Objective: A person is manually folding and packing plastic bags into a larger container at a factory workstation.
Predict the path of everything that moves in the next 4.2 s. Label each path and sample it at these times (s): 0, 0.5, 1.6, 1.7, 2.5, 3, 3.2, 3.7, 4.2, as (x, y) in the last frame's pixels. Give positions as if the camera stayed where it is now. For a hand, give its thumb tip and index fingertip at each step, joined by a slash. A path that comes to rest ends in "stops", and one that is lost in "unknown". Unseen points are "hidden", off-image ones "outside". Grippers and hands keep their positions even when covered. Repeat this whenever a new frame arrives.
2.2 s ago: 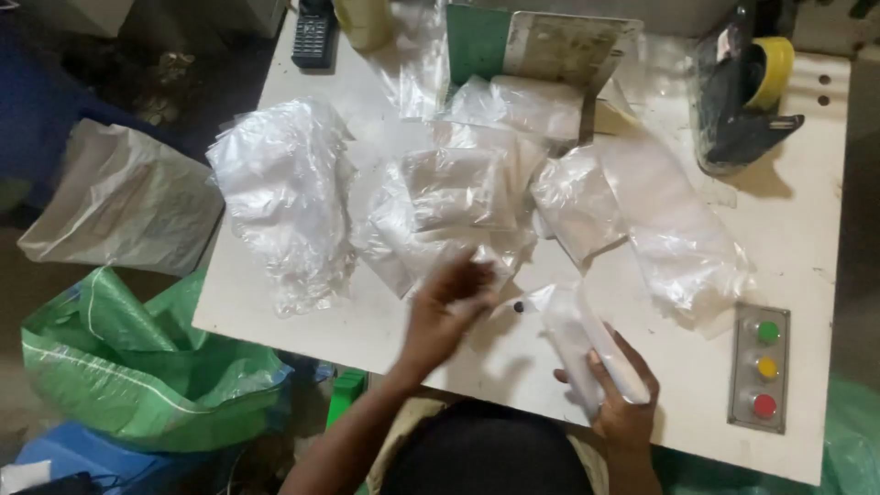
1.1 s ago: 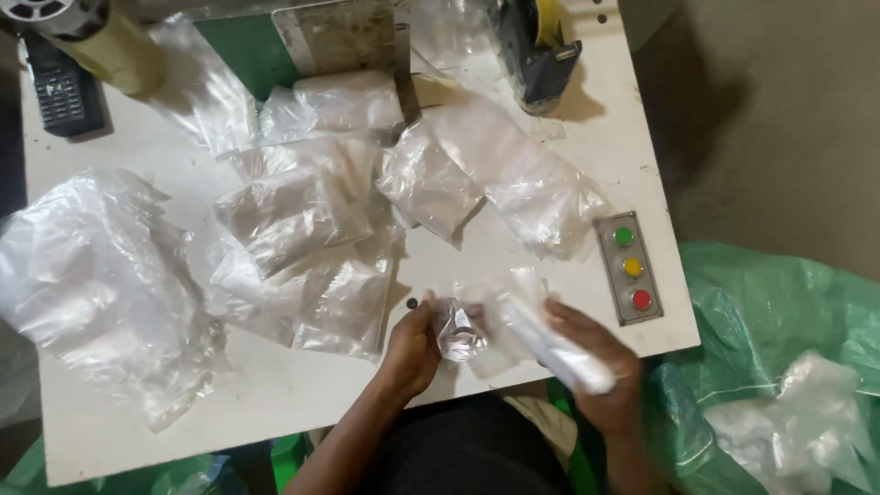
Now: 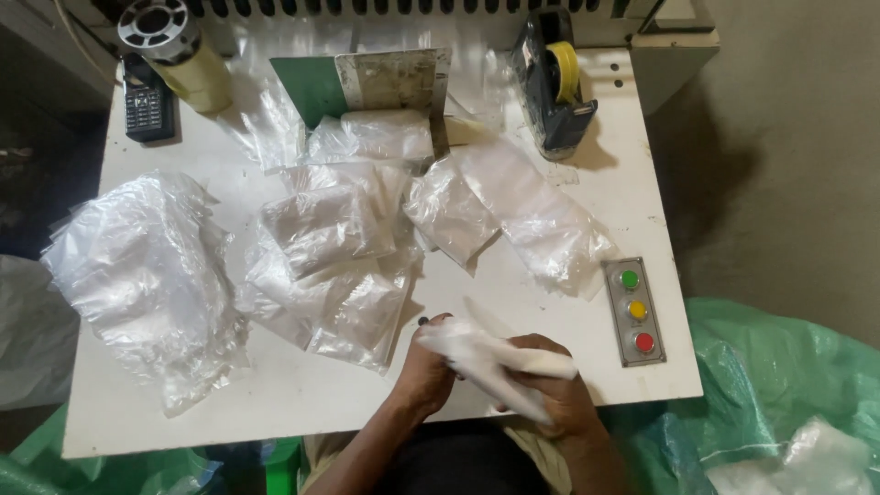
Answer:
folded bundle of plastic bags: (498, 362) (505, 365) (535, 338) (576, 335) (511, 343) (494, 290) (518, 285) (553, 293) (462, 292)
single clear plastic bag: (467, 330) (481, 331) (483, 306) (493, 305) (501, 334) (490, 289) (514, 284) (549, 290) (460, 292)
left hand: (475, 353)/(466, 360) (478, 352)/(477, 346) (474, 330)/(457, 335) (473, 323)/(454, 326) (463, 319)/(491, 295) (522, 337)/(525, 342) (516, 341)/(515, 343) (544, 377)/(550, 378) (508, 367)/(524, 329)
right hand: (508, 374)/(498, 355) (506, 405)/(509, 352) (560, 351)/(528, 348) (586, 339)/(538, 344) (512, 342)/(502, 325) (514, 320)/(510, 317) (535, 332)/(536, 306) (558, 315)/(525, 311) (505, 320)/(479, 323)

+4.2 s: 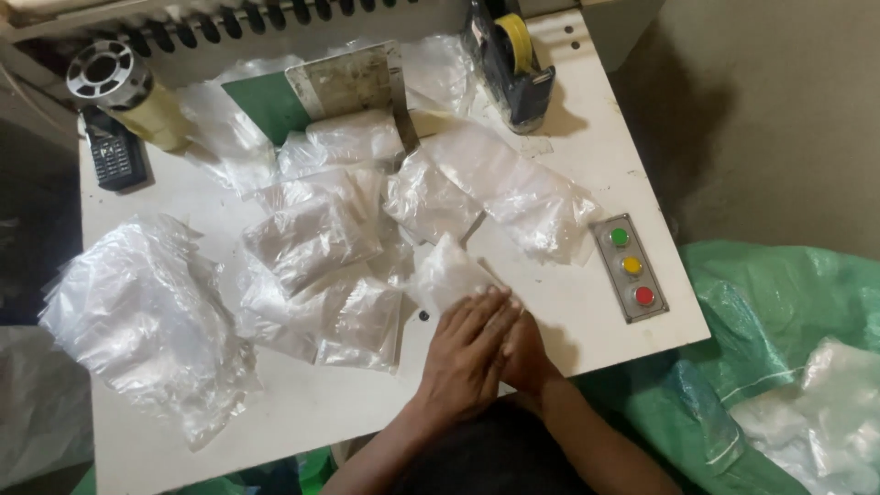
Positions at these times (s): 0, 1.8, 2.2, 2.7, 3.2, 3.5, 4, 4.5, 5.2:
folded bundle of plastic bags: (454, 279) (432, 279) stops
stack of clear plastic bags: (520, 193) (538, 287) (555, 252) (546, 261) (557, 294) (510, 310) (600, 279) (580, 314) (534, 303)
single clear plastic bag: hidden hidden hidden hidden hidden hidden (394, 317) (518, 282) (490, 307)
left hand: (510, 343)/(519, 304) (525, 294)/(532, 296) (512, 269)/(505, 246) (531, 270)/(519, 262) (293, 328)/(280, 320) (162, 346)/(149, 354) (379, 309)/(388, 310) (461, 296)/(515, 307) (465, 316)/(468, 324)
right hand: (505, 300)/(480, 307) (532, 307)/(525, 299) (530, 319)/(549, 259) (526, 307)/(551, 263) (561, 291)/(595, 263) (536, 300)/(540, 260) (610, 285)/(629, 265) (592, 339)/(578, 298) (530, 308)/(536, 285)

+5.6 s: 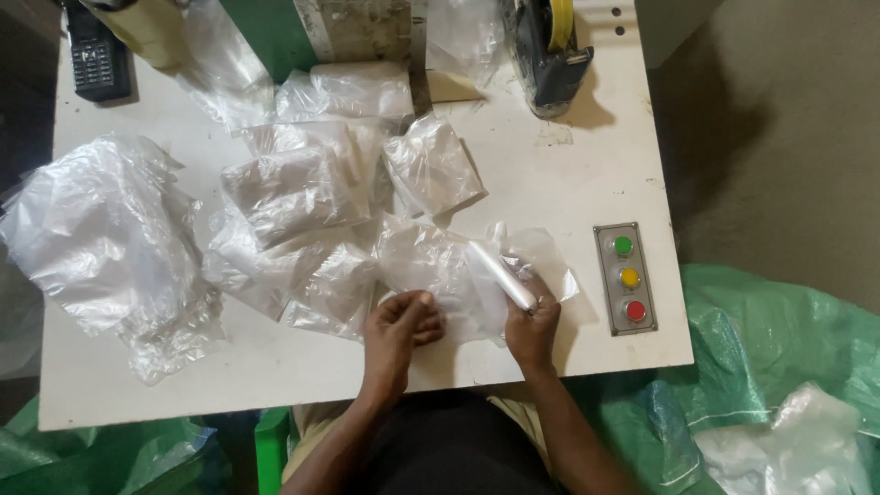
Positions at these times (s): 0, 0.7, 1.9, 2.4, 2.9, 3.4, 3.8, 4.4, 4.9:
stack of clear plastic bags: (502, 278) (521, 343) (559, 254) (526, 304) (516, 289) (491, 298) (480, 328) (455, 320) (383, 231)
single clear plastic bag: (461, 296) (492, 299) (552, 253) (523, 306) (513, 293) (490, 307) (482, 338) (458, 332) (398, 248)
left hand: (429, 296)/(430, 300) (481, 323)/(470, 316) (563, 337)/(568, 335) (525, 287)/(524, 245) (510, 303)/(518, 248) (466, 271)/(467, 274) (473, 301)/(469, 308) (457, 320)/(440, 324) (396, 266)/(391, 254)
right hand: (501, 279)/(505, 265) (524, 343)/(523, 314) (586, 269)/(551, 260) (569, 288)/(550, 284) (553, 231)/(527, 193) (511, 327)/(520, 295) (501, 299)/(497, 294) (499, 311)/(488, 307) (565, 24)/(569, 55)

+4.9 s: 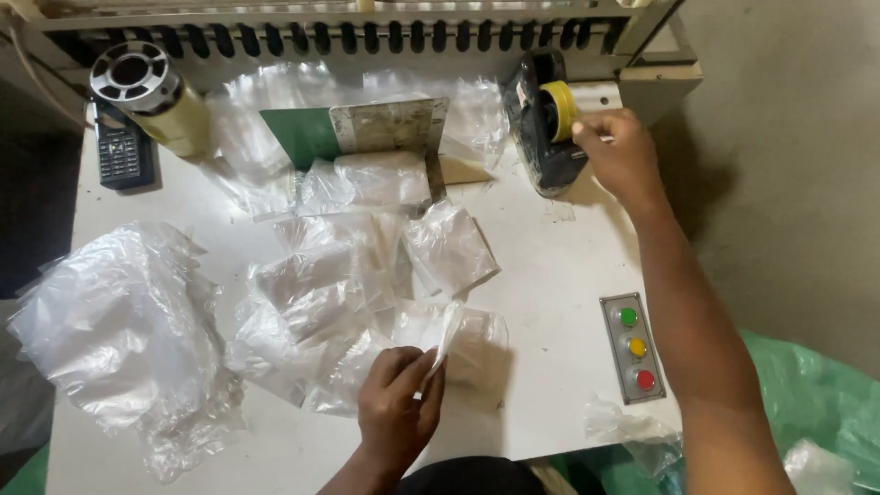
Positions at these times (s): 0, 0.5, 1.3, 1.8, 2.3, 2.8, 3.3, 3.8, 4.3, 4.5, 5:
folded bundle of plastic bags: (470, 344) (496, 357) (533, 377) (490, 405) (493, 422) (443, 335) (453, 321) (527, 320) (561, 221) (406, 218) (386, 233)
stack of clear plastic bags: (440, 341) (473, 325) (558, 249) (558, 249) (558, 249) (558, 249) (558, 249) (558, 249) (531, 246) (401, 238) hidden
single clear plastic bag: (440, 341) (470, 326) hidden hidden hidden hidden hidden hidden hidden hidden hidden
left hand: (439, 358)/(434, 348) (493, 355)/(497, 349) (490, 373)/(496, 372) (480, 366)/(475, 359) (482, 401)/(470, 391) (444, 362)/(440, 352) (473, 345)/(478, 339) (473, 326)/(487, 314) (434, 400)/(433, 384) (305, 381)/(297, 358) (141, 125)/(222, 182)
right hand: (578, 126)/(581, 150) (513, 321)/(518, 340) (525, 407)/(521, 358) (497, 368)/(494, 354) (497, 397)/(496, 401) (586, 109)/(570, 125) (554, 244)/(556, 253) (539, 317)/(544, 296) (525, 252)/(565, 223) (410, 284)/(419, 215) (484, 120)/(509, 128)

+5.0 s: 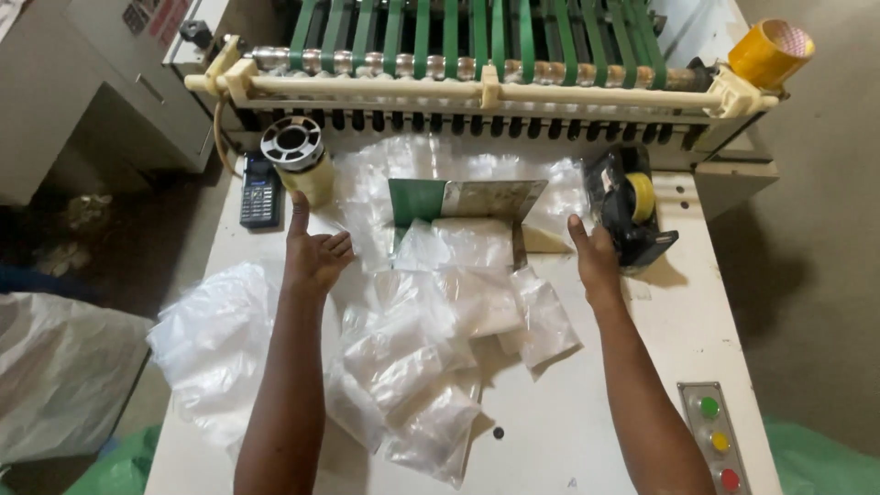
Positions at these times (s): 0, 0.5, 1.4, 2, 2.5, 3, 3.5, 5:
stack of clear plastic bags: (369, 193) (393, 162) (422, 420) (579, 484) (560, 445) outside outside (581, 489)
stack of clear plastic bags: (553, 195) (510, 182) (611, 336) stops
left hand: (292, 190)/(329, 237) (408, 166)/(388, 179) (410, 451)/(379, 401) (572, 452)/(551, 382) (568, 471)/(524, 407) outside outside (279, 430)/(281, 428)
right hand: (570, 209)/(588, 216) (519, 193)/(526, 186) (658, 470)/(682, 418) (607, 447)/(588, 446) (567, 467)/(554, 446) outside outside (577, 485)/(574, 456)

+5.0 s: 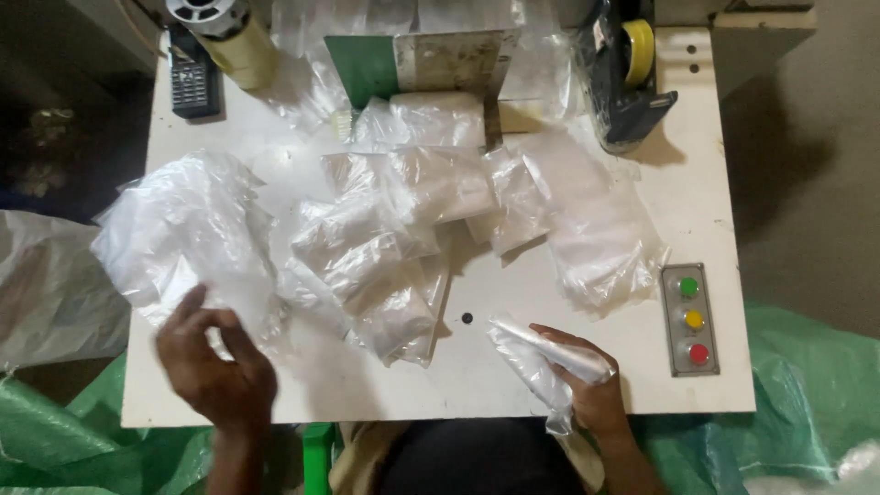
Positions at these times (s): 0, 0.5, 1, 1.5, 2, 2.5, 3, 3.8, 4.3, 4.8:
stack of clear plastic bags: (550, 364) (599, 365) (603, 363) (562, 369) (588, 333) (571, 288) (531, 336) (520, 342) (506, 326) (510, 351)
single clear plastic bag: hidden (528, 330) (534, 332) (539, 333) (573, 308) (571, 288) (531, 336) (520, 342) (506, 326) (510, 351)
left hand: (226, 314)/(230, 313) (486, 298)/(526, 314) (508, 314)/(498, 321) (508, 343)/(506, 333) (538, 318)/(548, 315) (590, 366)/(599, 364) (552, 342)/(547, 295) (513, 336)/(515, 301) (556, 370)/(547, 308) (508, 318)/(506, 316)
right hand: (547, 362)/(545, 336) (603, 379)/(599, 348) (603, 375)/(596, 342) (572, 402)/(575, 357) (596, 339)/(597, 308) (584, 320)/(572, 300) (564, 335)/(539, 323) (516, 361)/(534, 311) (498, 330)/(498, 308) (519, 311)/(515, 311)

